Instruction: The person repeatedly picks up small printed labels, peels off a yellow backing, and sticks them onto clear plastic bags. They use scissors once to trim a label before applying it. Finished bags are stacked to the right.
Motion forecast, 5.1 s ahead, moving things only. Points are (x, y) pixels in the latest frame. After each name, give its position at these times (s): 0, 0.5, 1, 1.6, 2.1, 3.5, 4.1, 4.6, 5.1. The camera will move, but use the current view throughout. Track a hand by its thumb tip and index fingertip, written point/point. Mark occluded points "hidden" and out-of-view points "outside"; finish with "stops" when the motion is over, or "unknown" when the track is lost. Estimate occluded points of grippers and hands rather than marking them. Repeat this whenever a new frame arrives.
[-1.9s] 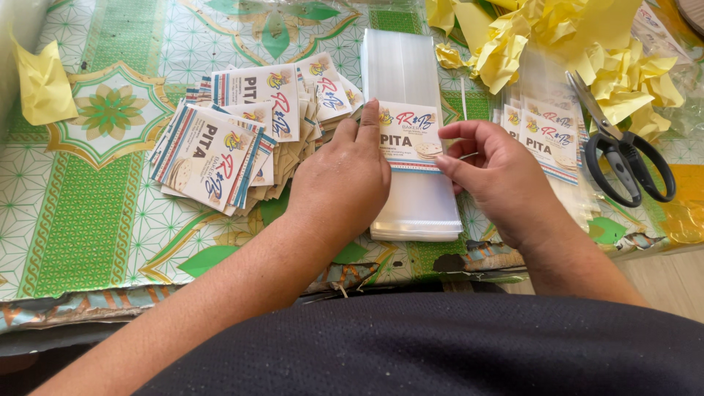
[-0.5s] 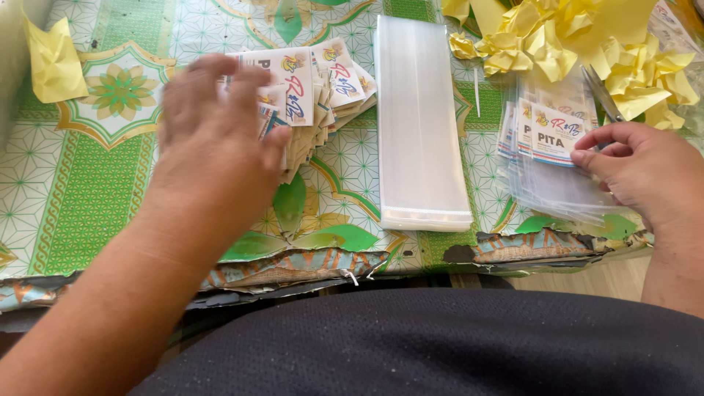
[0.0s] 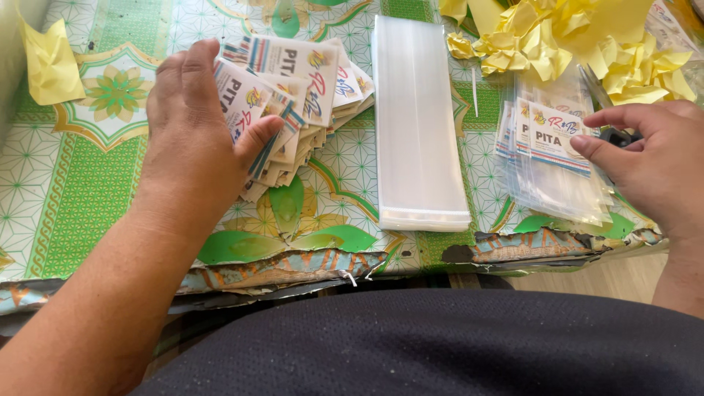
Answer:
printed PITA label: (238, 110) (389, 115) (409, 149) (400, 172) (414, 184) (442, 182) (460, 172) (466, 185) (395, 55)
yellow backing paper: hidden hidden hidden hidden hidden (465, 150) (483, 167) (480, 188) (512, 119)
left hand: (278, 129)/(210, 45) (416, 171)/(398, 30) (400, 143)/(395, 122) (399, 152)/(419, 103) (413, 158)/(433, 105) (445, 136)/(432, 108) (436, 158)/(436, 104) (429, 158)/(412, 154) (368, 87)/(360, 86)
right hand: (575, 145)/(597, 119) (493, 141)/(473, 132) (489, 150)/(469, 138) (459, 176)/(447, 170) (457, 187)/(443, 187) (471, 194)/(462, 124) (473, 163)/(471, 138) (475, 157)/(480, 129) (556, 106)/(516, 87)

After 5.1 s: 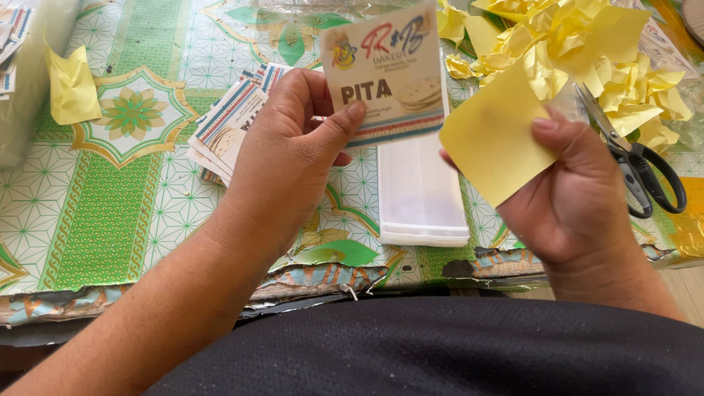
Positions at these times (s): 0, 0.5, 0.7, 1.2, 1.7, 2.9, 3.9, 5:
printed PITA label: (384, 75) (368, 58) (372, 63) (402, 74) (441, 126) (420, 153) (424, 147) (426, 150)
yellow backing paper: (500, 132) (550, 153) (534, 96) hidden hidden hidden hidden hidden
clear plastic bag: (419, 154) (419, 154) (419, 154) (419, 154) (419, 154) (419, 154) (419, 154) (428, 138)
left hand: (360, 105)/(354, 103) (356, 121)/(346, 78) (362, 128)/(351, 90) (381, 132)/(370, 92) (418, 166)/(392, 111) (394, 172)/(393, 125) (398, 168)/(381, 119) (399, 169)/(381, 120)
right hand: (540, 120)/(504, 101) (589, 77)/(560, 147) (540, 43)/(530, 95) (548, 30)/(529, 36) (462, 151)/(462, 161) (436, 172)/(476, 157) (448, 163)/(459, 140) (448, 163)/(454, 144)

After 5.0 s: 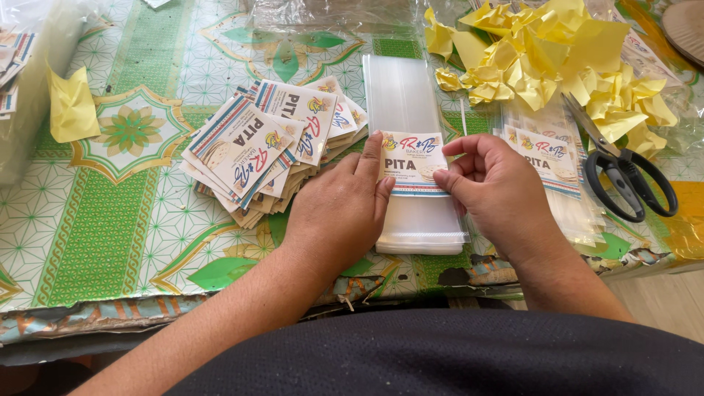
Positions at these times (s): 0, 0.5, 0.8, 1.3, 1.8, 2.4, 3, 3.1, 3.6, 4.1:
printed PITA label: (412, 165) (431, 165) (528, 152) (556, 181) (548, 166) stops
clear plastic bag: (414, 154) (430, 153) (526, 146) (551, 168) (544, 156) stops
left hand: (390, 182)/(371, 133) (385, 181)/(377, 135) (395, 184)/(373, 136) (394, 186)/(375, 137) (396, 192)/(371, 128) (421, 160)/(362, 110) (332, 142)/(313, 78) (322, 145)/(283, 57) (342, 165)/(302, 48) (299, 32)/(287, 27)
right hand: (439, 174)/(444, 155) (473, 166)/(466, 146) (550, 175)/(536, 149) (600, 196)/(586, 179) (542, 185)/(581, 155) (481, 137)/(478, 120) (454, 160)/(431, 149) (454, 160)/(436, 147) (447, 165)/(435, 145) (440, 185)/(461, 135)

